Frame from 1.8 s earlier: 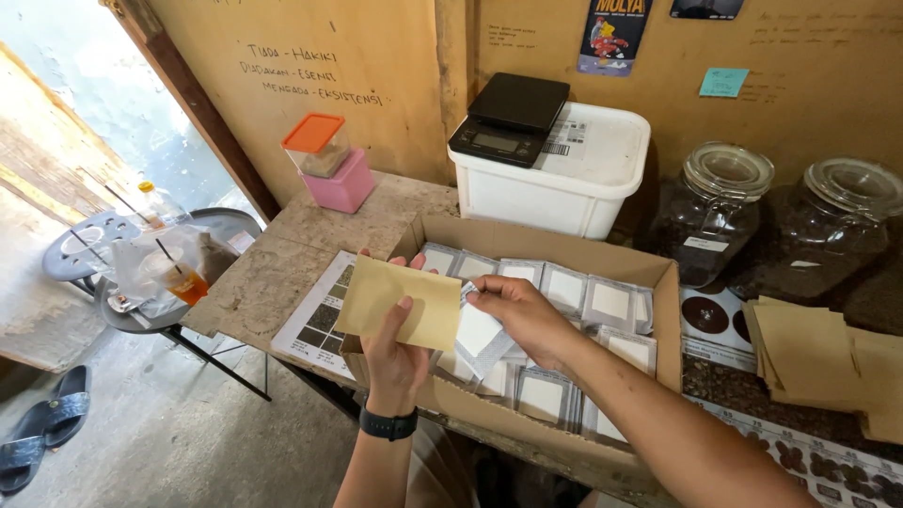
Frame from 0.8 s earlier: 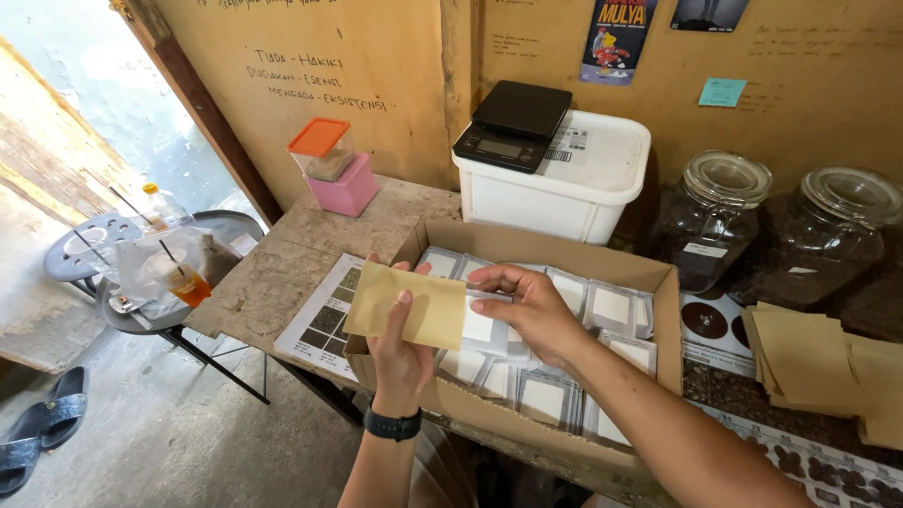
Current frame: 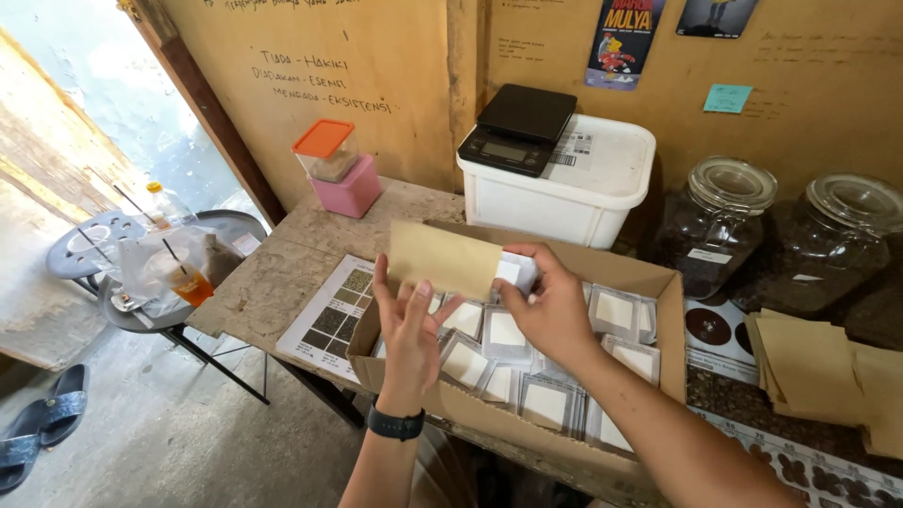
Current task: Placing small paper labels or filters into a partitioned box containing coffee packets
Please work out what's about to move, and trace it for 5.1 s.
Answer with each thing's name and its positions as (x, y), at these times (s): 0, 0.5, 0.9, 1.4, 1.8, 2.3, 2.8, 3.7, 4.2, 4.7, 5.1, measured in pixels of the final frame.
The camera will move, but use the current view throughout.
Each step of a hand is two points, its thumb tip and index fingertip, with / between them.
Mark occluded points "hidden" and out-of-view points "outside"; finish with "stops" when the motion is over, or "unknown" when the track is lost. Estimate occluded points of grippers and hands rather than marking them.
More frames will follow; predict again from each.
brown paper envelope: (443, 261) (413, 286) (414, 289) (414, 289) (419, 291) (419, 292) (425, 296) (409, 293) (488, 274) (478, 305) (478, 318)
white drip coffee filter packet: (515, 274) (476, 296) hidden hidden hidden hidden hidden hidden hidden hidden hidden
left hand: (421, 288)/(383, 257) (402, 289)/(379, 261) (407, 296)/(378, 259) (404, 296)/(379, 260) (408, 297)/(386, 262) (407, 297)/(391, 261) (412, 300)/(403, 258) (371, 294)/(389, 267) (450, 289)/(458, 281) (499, 315)/(486, 311) (488, 297)/(475, 303)
right hand: (499, 289)/(506, 253) (482, 303)/(470, 294) (480, 298)/(467, 303) (482, 299)/(470, 301) (471, 317)/(468, 303) (460, 333)/(459, 314) (456, 342)/(463, 322) (517, 293)/(480, 283) (509, 274)/(510, 270) (491, 277)/(492, 289) (479, 285)/(485, 309)

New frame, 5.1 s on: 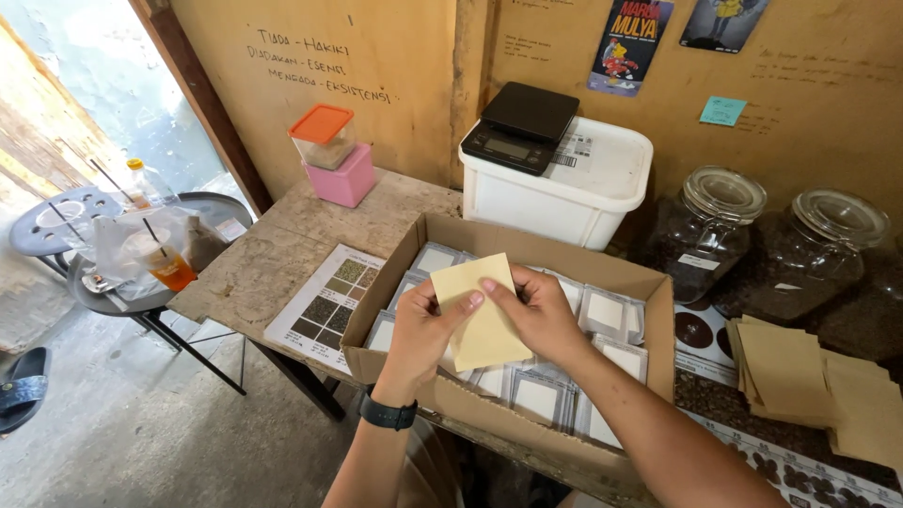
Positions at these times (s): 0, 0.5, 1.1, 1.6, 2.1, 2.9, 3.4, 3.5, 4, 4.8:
brown paper envelope: (481, 312) (488, 317) (479, 328) (477, 318) (489, 286) (501, 302) (492, 316) (490, 319) (489, 308) (505, 285)
left hand: (493, 291)/(479, 297) (486, 286)/(481, 295) (473, 286)/(470, 287) (463, 283)/(468, 291) (493, 305)/(486, 294) (498, 313)/(500, 310) (493, 301)/(489, 300) (483, 295)/(481, 296) (488, 296)/(483, 301) (487, 309)/(485, 297)
right hand: (483, 279)/(489, 304) (487, 275)/(491, 297) (485, 283)/(481, 294) (495, 270)/(486, 282) (499, 264)/(496, 263) (531, 252)/(520, 266) (507, 268)/(506, 283) (497, 273)/(498, 287) (510, 266)/(508, 280) (531, 253)/(529, 259)

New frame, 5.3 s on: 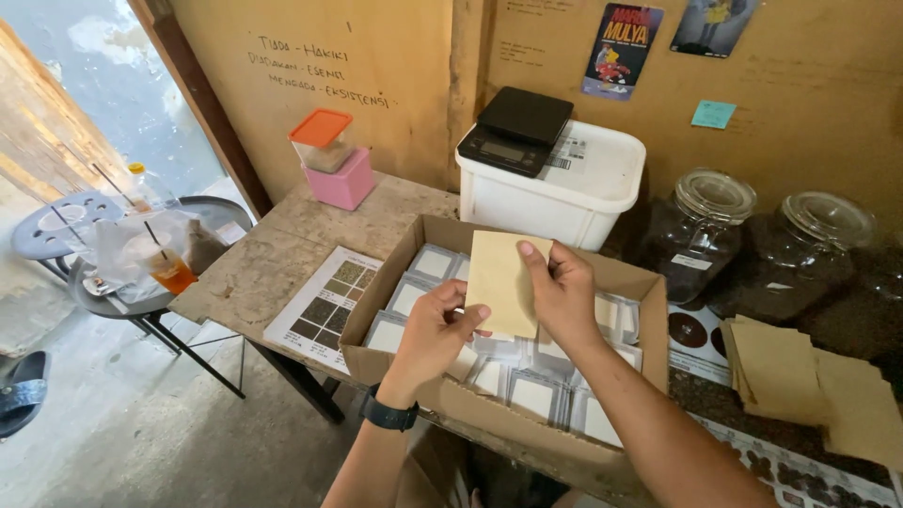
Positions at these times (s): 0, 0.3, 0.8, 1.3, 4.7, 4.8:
brown paper envelope: (506, 284) (506, 286) (523, 275) (513, 240) hidden hidden
left hand: (487, 311)/(488, 298) (490, 320)/(489, 300) (491, 320)/(490, 322) (471, 308)/(470, 309) (504, 353)/(498, 360) (507, 354)/(501, 362)
right hand: (542, 249)/(535, 260) (542, 247)/(534, 259) (569, 235)/(549, 257) (530, 235)/(531, 234) unknown

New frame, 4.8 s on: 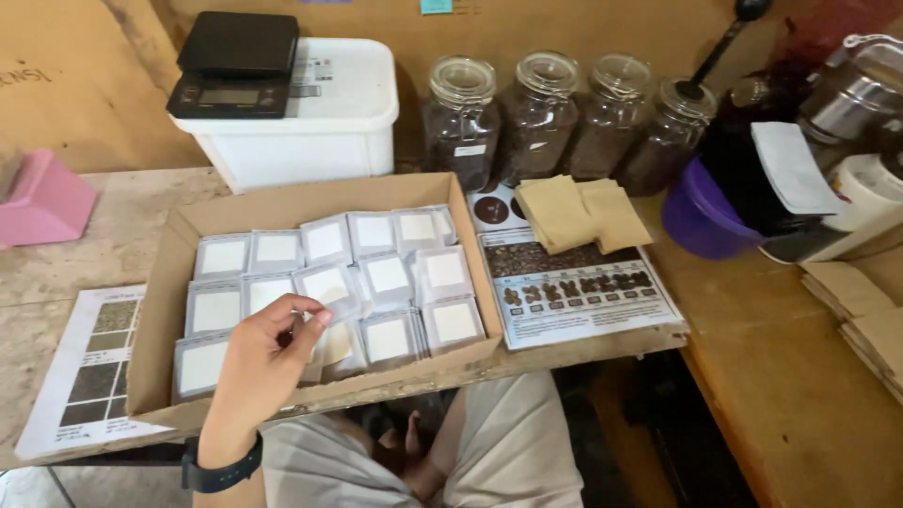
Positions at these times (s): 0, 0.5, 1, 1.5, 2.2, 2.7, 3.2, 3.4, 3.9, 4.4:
brown paper envelope: (556, 213) (556, 213) (557, 203) (555, 217) (546, 230) (544, 234) (548, 216) (543, 198) (302, 271) (283, 273)
left hand: (326, 316)/(326, 325) (328, 318)/(321, 294) (324, 314)/(317, 294) (329, 322)/(320, 298) (337, 308)/(303, 256) (241, 326)/(40, 286) (247, 311)/(161, 260) (270, 313)/(223, 270) (259, 331)/(247, 300) (238, 316)/(241, 327)
right hand: (808, 423)/(800, 411) (561, 265)/(565, 247) (553, 237)/(551, 230) (593, 233)/(587, 221) (582, 237)/(572, 232) (582, 241)/(571, 234) (580, 237)/(576, 221) (563, 220)/(582, 207) (327, 242)/(317, 205) (328, 267)/(324, 257)

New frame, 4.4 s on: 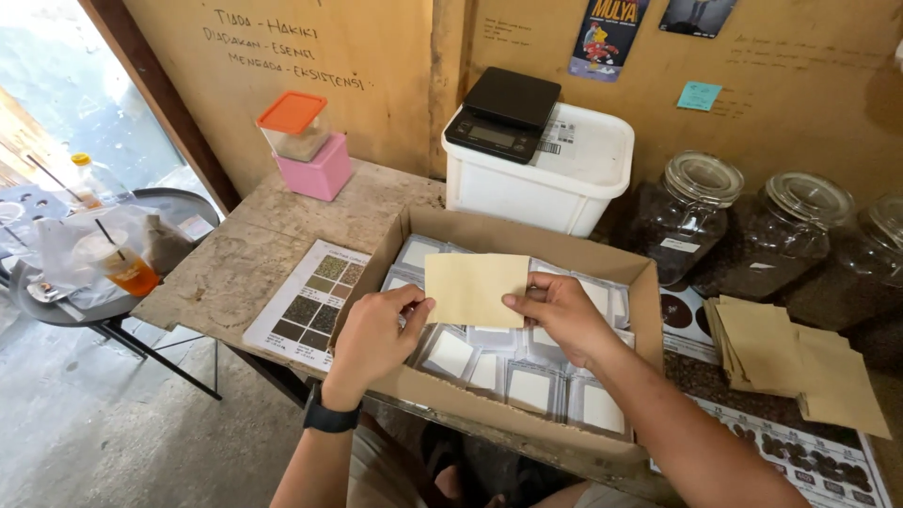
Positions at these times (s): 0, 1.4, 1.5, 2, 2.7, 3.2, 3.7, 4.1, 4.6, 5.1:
brown paper envelope: (476, 289) (487, 274) (489, 273) (493, 272) (480, 278) (481, 295) (472, 293) (476, 292) (446, 282) (487, 279)
left hand: (428, 309)/(425, 318) (421, 312)/(419, 320) (421, 313)/(420, 321) (423, 305)/(408, 335) (503, 318)/(486, 306) (481, 303)/(478, 313) (477, 312)/(467, 320) (484, 311)/(480, 327) (467, 314)/(470, 329) (493, 321)/(495, 338)
right hand: (506, 299)/(505, 288) (525, 278)/(524, 274) (526, 277)/(527, 274) (532, 279)/(530, 277) (500, 307)/(490, 284) (497, 316)/(485, 294) (497, 315)/(489, 323) (498, 321)/(481, 307) (503, 334)/(472, 295) (494, 347)/(471, 311)

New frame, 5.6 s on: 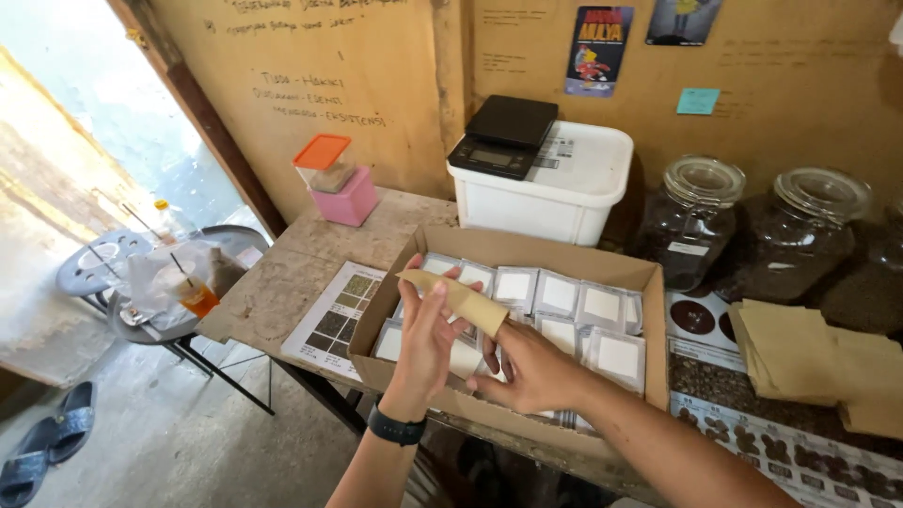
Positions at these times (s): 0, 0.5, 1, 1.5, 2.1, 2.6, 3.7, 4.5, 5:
brown paper envelope: (457, 298) (464, 303) (470, 309) (467, 317) (461, 317) (412, 300) (381, 285) (388, 284) (395, 285)
left hand: (442, 285)/(422, 257) (459, 297)/(422, 257) (423, 285)/(422, 258) (403, 281)/(428, 260) (445, 294)/(427, 262) (399, 289)/(363, 260) (362, 277)/(337, 263) (362, 273)/(344, 264) (363, 273)/(361, 264)
right hand: (477, 379)/(469, 332) (470, 385)/(456, 328) (473, 375)/(451, 310) (474, 388)/(450, 313) (463, 401)/(454, 324) (482, 345)/(464, 315) (465, 294)/(462, 273) (484, 265)/(476, 240) (470, 300)/(472, 293)

